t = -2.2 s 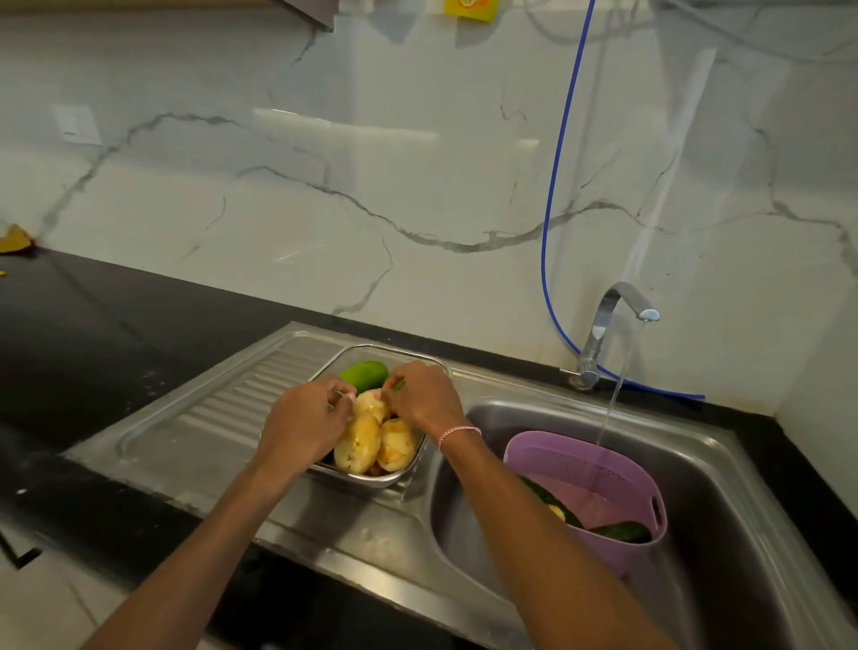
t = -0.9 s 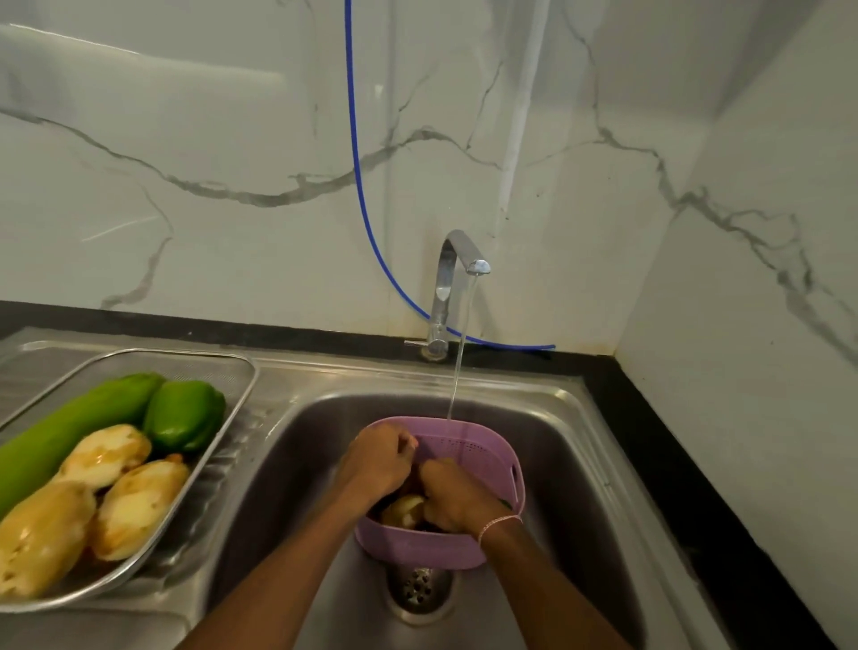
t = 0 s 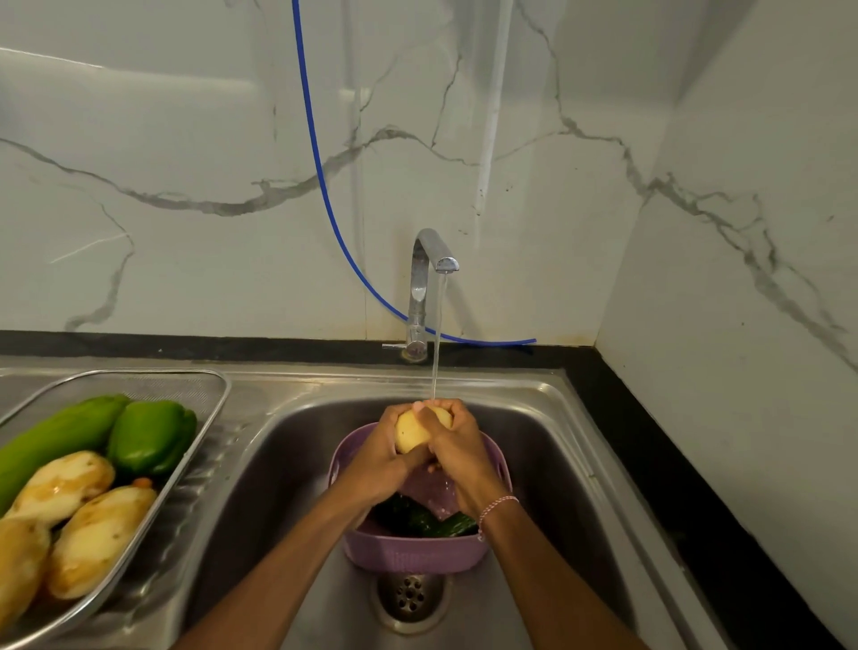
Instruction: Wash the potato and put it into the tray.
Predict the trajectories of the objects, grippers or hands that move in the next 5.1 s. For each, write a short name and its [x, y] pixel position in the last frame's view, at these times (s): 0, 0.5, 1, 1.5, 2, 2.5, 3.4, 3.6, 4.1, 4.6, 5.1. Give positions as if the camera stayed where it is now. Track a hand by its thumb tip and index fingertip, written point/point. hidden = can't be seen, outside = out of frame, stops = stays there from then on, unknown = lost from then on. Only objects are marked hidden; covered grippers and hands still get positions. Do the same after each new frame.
small peeled potato: [421, 428] [423, 416] [425, 432] [417, 426] [401, 437] [418, 440] [418, 436] [422, 435] [422, 431] [434, 424] [432, 428]
left hand: [435, 443]/[423, 405] [402, 417]/[414, 397] [401, 418]/[420, 410] [418, 421]/[416, 398] [382, 404]/[407, 403] [430, 441]/[431, 407] [418, 438]/[422, 400] [405, 426]/[420, 401] [418, 430]/[422, 405] stops
right hand: [420, 402]/[424, 401] [419, 417]/[418, 394] [400, 416]/[415, 405] [423, 407]/[411, 404] [401, 432]/[397, 409] [425, 408]/[417, 411] [420, 402]/[415, 393] [431, 402]/[415, 393] [424, 409]/[412, 406] [419, 412]/[419, 395] [418, 415]/[417, 395]

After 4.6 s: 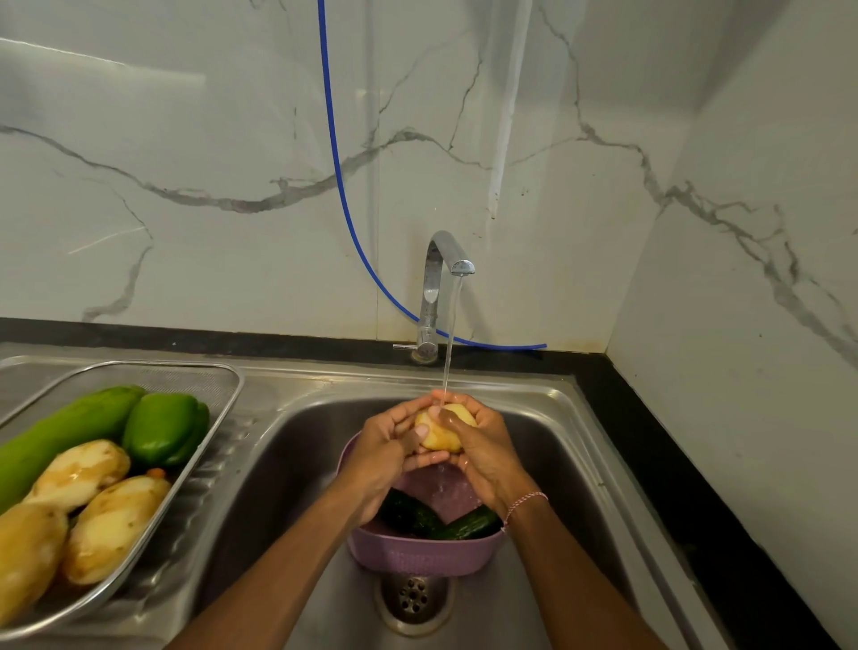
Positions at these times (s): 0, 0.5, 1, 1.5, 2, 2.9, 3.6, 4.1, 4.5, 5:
small peeled potato: [444, 426] [442, 430] [446, 440] [428, 425] [427, 424] [426, 421] [424, 429] [417, 422] [431, 428] [435, 421]
left hand: [428, 429]/[437, 401] [425, 427]/[431, 400] [432, 440]/[446, 416] [412, 433]/[425, 415] [405, 435]/[420, 415] [418, 412]/[430, 406] [418, 417]/[425, 411] [404, 406]/[414, 388] [431, 428]/[433, 398] [435, 426]/[438, 400]
right hand: [428, 413]/[429, 396] [428, 417]/[427, 396] [449, 407]/[436, 405] [427, 418]/[425, 395] [430, 424]/[423, 397] [437, 401]/[420, 389] [437, 413]/[424, 411] [421, 413]/[417, 397] [440, 402]/[431, 405] [444, 400]/[434, 400]

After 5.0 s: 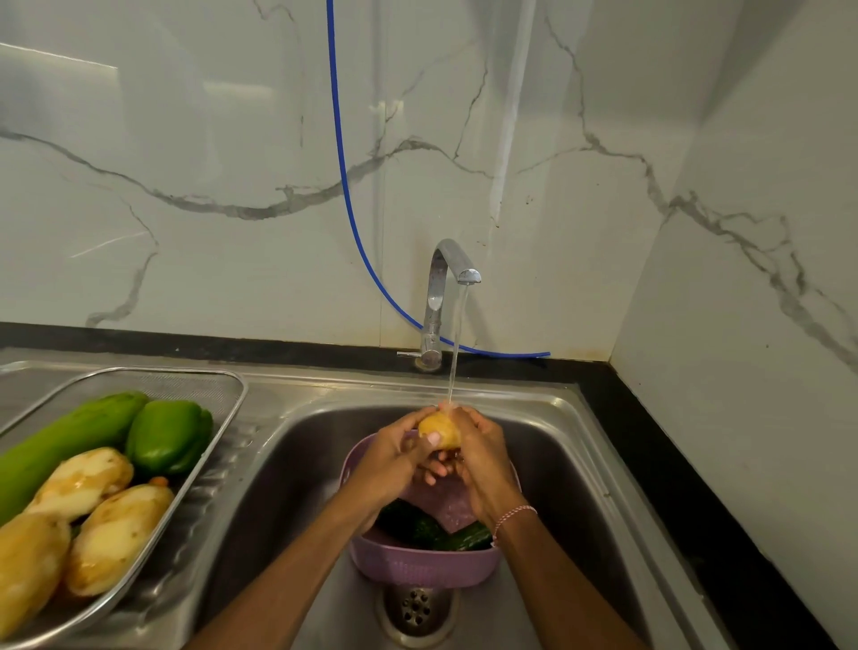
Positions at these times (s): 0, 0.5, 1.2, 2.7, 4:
small peeled potato: [440, 430] [419, 431] [425, 431] [441, 425] [426, 424]
left hand: [439, 435]/[443, 409] [397, 411]/[416, 410] [407, 416]/[427, 407] [424, 428]/[433, 409] [431, 425]/[414, 395]
right hand: [448, 408]/[438, 409] [416, 432]/[408, 413] [434, 428]/[419, 412] [420, 423]/[429, 415] [445, 411]/[430, 406]

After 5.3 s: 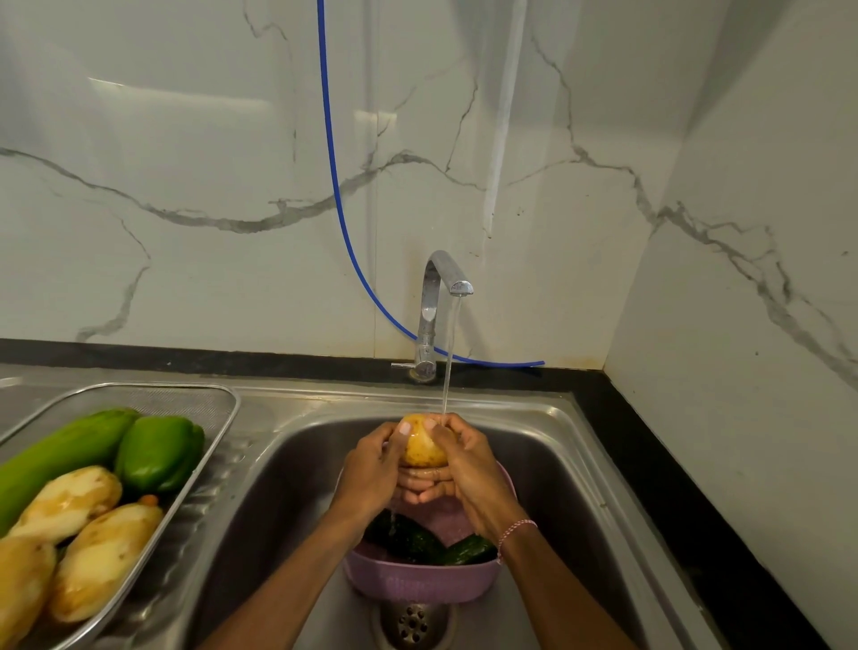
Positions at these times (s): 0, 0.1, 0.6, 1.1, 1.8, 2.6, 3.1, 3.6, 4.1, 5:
small peeled potato: [422, 441] [426, 444] [427, 443] [421, 439] [445, 447] [434, 471] [429, 469] [428, 466] [436, 469] [450, 401]
left hand: [411, 420]/[420, 431] [416, 425]/[424, 433] [408, 422]/[416, 406] [412, 429]/[404, 436] [419, 454]/[434, 441] [444, 486]/[437, 437] [411, 453]/[430, 444] [403, 452]/[421, 447] [416, 449]/[430, 485] [405, 471]/[404, 418]
right hand: [426, 422]/[418, 421] [430, 416]/[419, 425] [412, 450]/[414, 429] [422, 437]/[426, 428] [449, 428]/[444, 423] [437, 433]/[431, 451] [420, 454]/[424, 447] [439, 458]/[422, 446] [449, 424]/[431, 450] [440, 412]/[455, 374]

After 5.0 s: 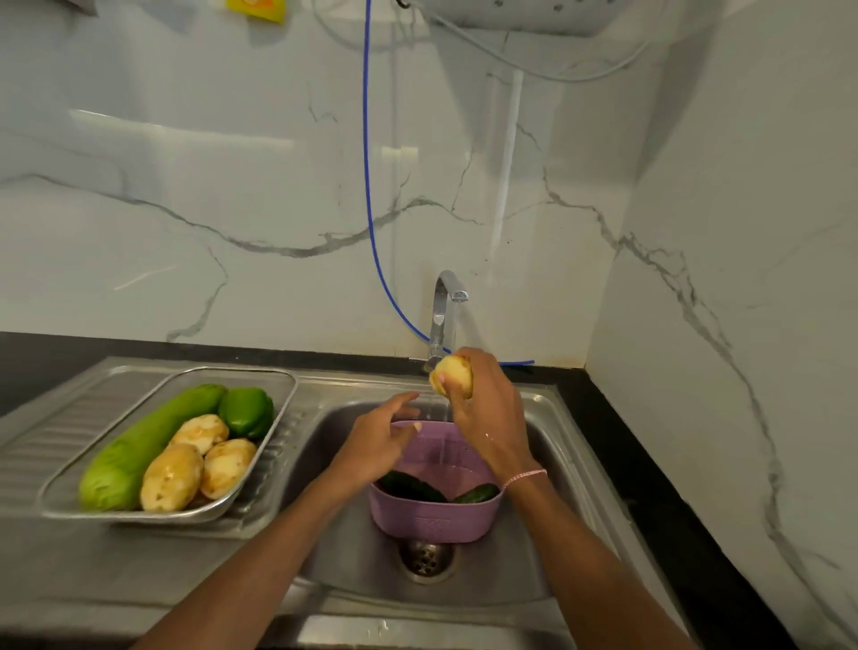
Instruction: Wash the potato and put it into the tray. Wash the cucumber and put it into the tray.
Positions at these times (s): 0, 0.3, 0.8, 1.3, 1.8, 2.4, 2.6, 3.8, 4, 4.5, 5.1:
small peeled potato: [452, 377] [389, 406] [223, 374] [231, 417] [239, 421] stops
dark green cucumber: [409, 488] [409, 488] [409, 488] [409, 488] [409, 488] [425, 496] [424, 494] [456, 415] [448, 415] [445, 428] [444, 426]
left hand: [420, 424]/[419, 389] [390, 444]/[385, 394] [239, 387]/[240, 391] [155, 411]/[178, 397] [382, 383]/[393, 346] [408, 491]/[414, 478] [402, 497]/[406, 470] [458, 449]/[455, 424] [455, 423]/[454, 416] [430, 472]/[439, 430] [453, 455]/[443, 421]
right hand: [444, 381]/[455, 355] [378, 393]/[398, 379] [199, 368]/[215, 360] [231, 438]/[207, 399] [447, 448]/[438, 447] [456, 451]/[446, 448] [462, 445]/[453, 442] [452, 402]/[458, 407] [452, 399]/[449, 402] [449, 389]/[444, 396] [447, 402]/[452, 398]

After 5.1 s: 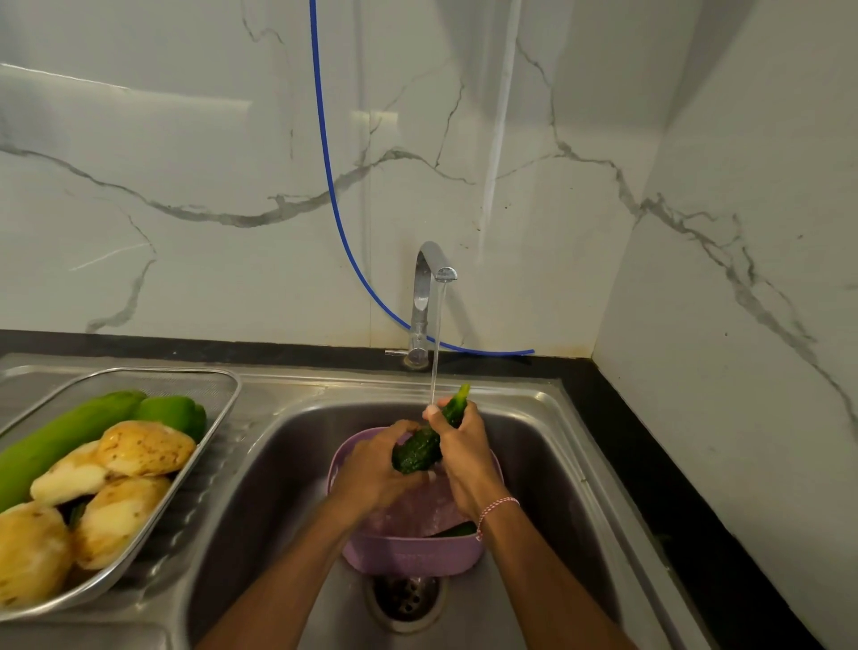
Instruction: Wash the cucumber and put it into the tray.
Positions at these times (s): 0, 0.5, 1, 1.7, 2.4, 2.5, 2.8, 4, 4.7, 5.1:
dark green cucumber: [428, 440] [421, 440] [410, 429] [428, 450] [415, 450] [406, 448] [407, 444] [440, 427] [431, 439] [422, 429]
left hand: [439, 476]/[426, 431] [447, 465]/[436, 455] [387, 421]/[416, 442] [440, 442]/[425, 482] [440, 467]/[431, 450] [433, 451]/[424, 445] [406, 411]/[428, 443] [429, 417]/[426, 432] [441, 452]/[433, 424] [416, 409]/[429, 448]
right hand: [432, 407]/[438, 401] [441, 397]/[431, 394] [440, 395]/[434, 384] [453, 396]/[448, 393] [433, 408]/[432, 401] [434, 403]/[427, 402] [424, 409]/[425, 395] [430, 404]/[445, 390] [446, 408]/[448, 408] [429, 405]/[434, 404]

